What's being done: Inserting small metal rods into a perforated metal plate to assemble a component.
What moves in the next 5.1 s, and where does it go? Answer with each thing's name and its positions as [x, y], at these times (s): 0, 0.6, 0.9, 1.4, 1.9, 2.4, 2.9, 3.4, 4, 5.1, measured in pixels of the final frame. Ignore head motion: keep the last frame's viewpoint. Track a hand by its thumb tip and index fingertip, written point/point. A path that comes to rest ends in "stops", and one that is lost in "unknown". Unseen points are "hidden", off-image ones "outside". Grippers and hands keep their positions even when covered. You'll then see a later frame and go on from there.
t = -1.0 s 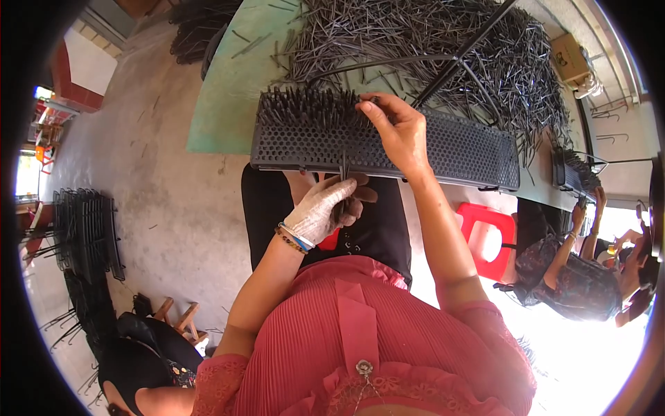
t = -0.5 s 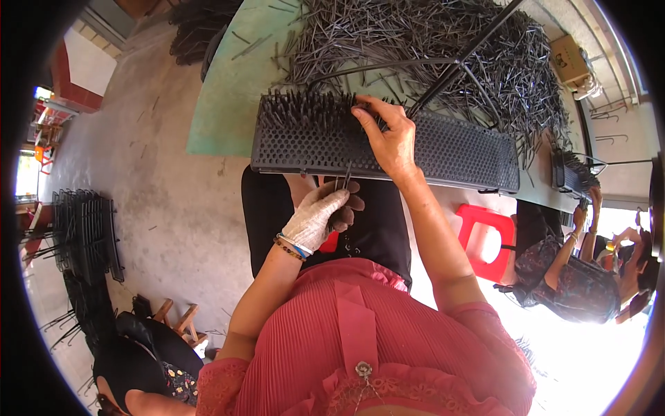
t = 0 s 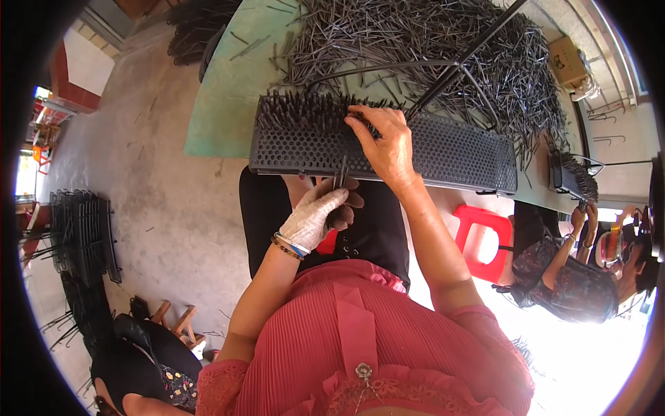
small dark metal rod: [343, 173] [342, 168] [342, 167] [356, 165] [378, 122] [368, 110] [362, 111] [360, 116] [357, 118] hidden
small dark metal rod: [335, 187] [344, 182] [335, 184] [346, 186] [349, 183] [349, 194] [349, 195] [352, 194] [351, 196] [357, 174]
left hand: [343, 190]/[355, 188] [342, 190]/[353, 193] [343, 185]/[353, 187] [352, 189]/[363, 191] [357, 184]/[369, 185] [355, 193]/[368, 190] [355, 192]/[368, 190] [358, 190]/[372, 189] [358, 191]/[371, 191] [356, 187]/[364, 183]
right hand: [351, 122]/[353, 109] [346, 122]/[351, 109] [345, 127]/[344, 115] [353, 175]/[351, 174] [386, 117]/[384, 108] [373, 116]/[373, 107] [366, 119]/[367, 105] [363, 123]/[368, 109] [361, 125]/[364, 114] [360, 155]/[358, 146]

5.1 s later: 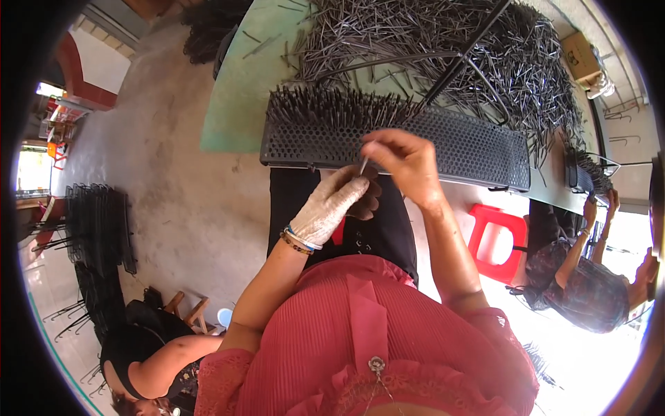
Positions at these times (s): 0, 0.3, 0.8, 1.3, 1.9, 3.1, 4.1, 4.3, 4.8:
black perforated metal plate with frame: [395, 140] [395, 140] [393, 143] [395, 145] [393, 154] [390, 147] [396, 154] stops
small dark metal rod: [364, 166] [405, 103] [382, 113] hidden hidden hidden hidden hidden hidden
handful of dark metal rods: hidden hidden hidden hidden [326, 57] [306, 50] [276, 39] [276, 47] [303, 58]
left hand: [362, 179]/[372, 175] [255, 136]/[246, 127] [269, 141]/[260, 131] [261, 141]/[254, 132] [345, 70]/[301, 41] [309, 61]/[297, 60] [292, 42]/[284, 35] [293, 47]/[283, 37] [295, 58]/[301, 39]
right hand: [366, 147]/[365, 138] [408, 104]/[412, 95] [384, 118]/[388, 109] [415, 138]/[418, 129] [444, 149]/[445, 143] stops

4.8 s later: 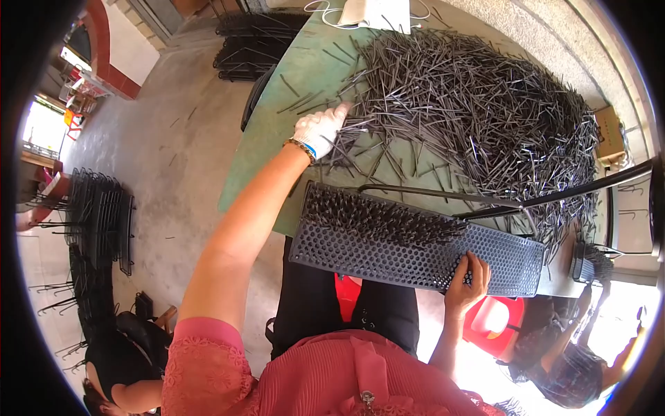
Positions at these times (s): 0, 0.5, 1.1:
handful of dark metal rods: [341, 127] [318, 109] [305, 99]
left hand: [332, 125]/[342, 103] [334, 114]/[315, 86] [319, 83]/[321, 83]

